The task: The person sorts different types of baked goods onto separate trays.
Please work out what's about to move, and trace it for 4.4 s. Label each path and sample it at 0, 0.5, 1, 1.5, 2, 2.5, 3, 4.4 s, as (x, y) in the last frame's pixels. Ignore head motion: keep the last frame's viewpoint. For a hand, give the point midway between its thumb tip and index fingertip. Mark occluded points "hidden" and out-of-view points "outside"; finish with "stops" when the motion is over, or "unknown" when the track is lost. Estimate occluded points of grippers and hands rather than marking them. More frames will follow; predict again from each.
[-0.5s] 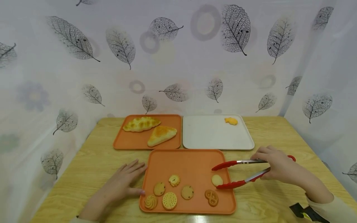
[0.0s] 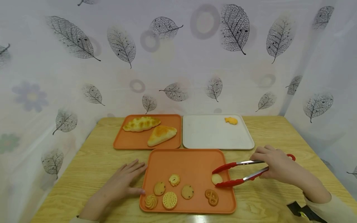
red-tipped metal tongs: (250, 170) (249, 164) (250, 149) (260, 138) (265, 140) (266, 140) (265, 139) (245, 171)
plain pale oval cookie: (217, 179) (216, 173) (216, 151) (228, 132) (236, 132) stops
right hand: (255, 171) (254, 165) (251, 151) (265, 142) (270, 143) (272, 145) (271, 144) (250, 170)

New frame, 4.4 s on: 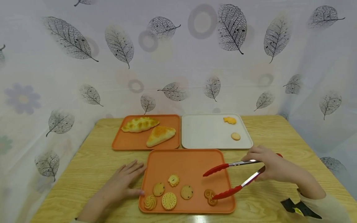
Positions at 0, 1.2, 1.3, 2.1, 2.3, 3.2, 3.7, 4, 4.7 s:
red-tipped metal tongs: (243, 173) (241, 176) (242, 176) (243, 158) (244, 150) (244, 127) (241, 122) (240, 121) (238, 119)
brown pretzel cookie: (210, 197) (210, 197) (214, 194) (209, 166) (209, 154) (215, 125) (216, 120) stops
right hand: (247, 172) (247, 175) (248, 174) (248, 158) (247, 151) (250, 131) (247, 124) (244, 122) (243, 120)

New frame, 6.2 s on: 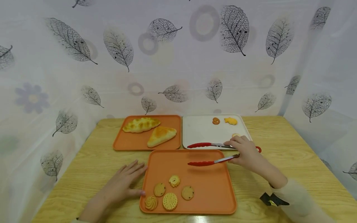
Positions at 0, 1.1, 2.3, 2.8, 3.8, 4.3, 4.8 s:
red-tipped metal tongs: (222, 152) (202, 169) (212, 153) (228, 137) (249, 135) (248, 137) (245, 134)
small flower-shaped cookie: (175, 181) (175, 181) (182, 159) (197, 138) (222, 134) (222, 137) (224, 138)
right hand: (226, 154) (207, 168) (218, 153) (234, 140) (254, 137) (253, 139) (250, 136)

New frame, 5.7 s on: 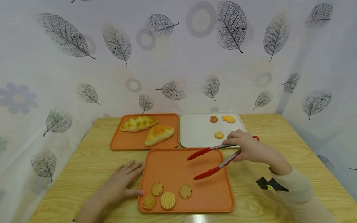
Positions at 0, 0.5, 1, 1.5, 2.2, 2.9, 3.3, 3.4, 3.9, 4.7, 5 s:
red-tipped metal tongs: (222, 155) (213, 167) (211, 169) (212, 167) (222, 152) (230, 135) (231, 128) (231, 126) (227, 120) (225, 117) (225, 117)
chocolate chip cookie: (186, 191) (186, 191) (186, 191) (186, 190) (192, 164) (200, 140) (203, 127) (203, 125) (203, 120) (203, 117) (203, 117)
right hand: (227, 154) (217, 164) (217, 166) (217, 164) (227, 149) (235, 136) (237, 129) (236, 128) (232, 121) (230, 118) (230, 118)

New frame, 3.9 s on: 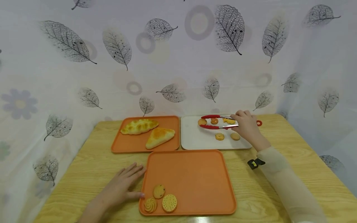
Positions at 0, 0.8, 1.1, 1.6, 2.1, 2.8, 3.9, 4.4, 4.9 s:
red-tipped metal tongs: (226, 122) (225, 119) (225, 119) (221, 127) (214, 141) (203, 170) (194, 175) (197, 170) (206, 155)
round dotted cracker: (169, 203) (169, 203) (169, 203) (169, 203) (169, 203) (169, 203) (169, 199) (172, 193) (179, 170)
right hand: (231, 123) (230, 120) (230, 120) (226, 128) (219, 142) (210, 166) (199, 170) (203, 164) (212, 153)

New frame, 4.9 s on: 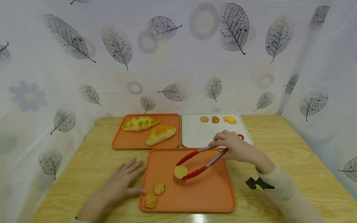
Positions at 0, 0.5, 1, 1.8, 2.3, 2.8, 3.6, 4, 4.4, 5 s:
red-tipped metal tongs: (208, 156) (217, 143) (225, 136) (234, 134) (235, 133) (227, 137) (207, 153) (195, 163) (190, 172) (189, 178)
round dotted cracker: (180, 172) (190, 153) (198, 141) (207, 136) stops
right hand: (214, 155) (223, 143) (232, 136) (239, 134) (239, 134) (232, 137) (211, 151) (201, 161) (198, 169) (195, 178)

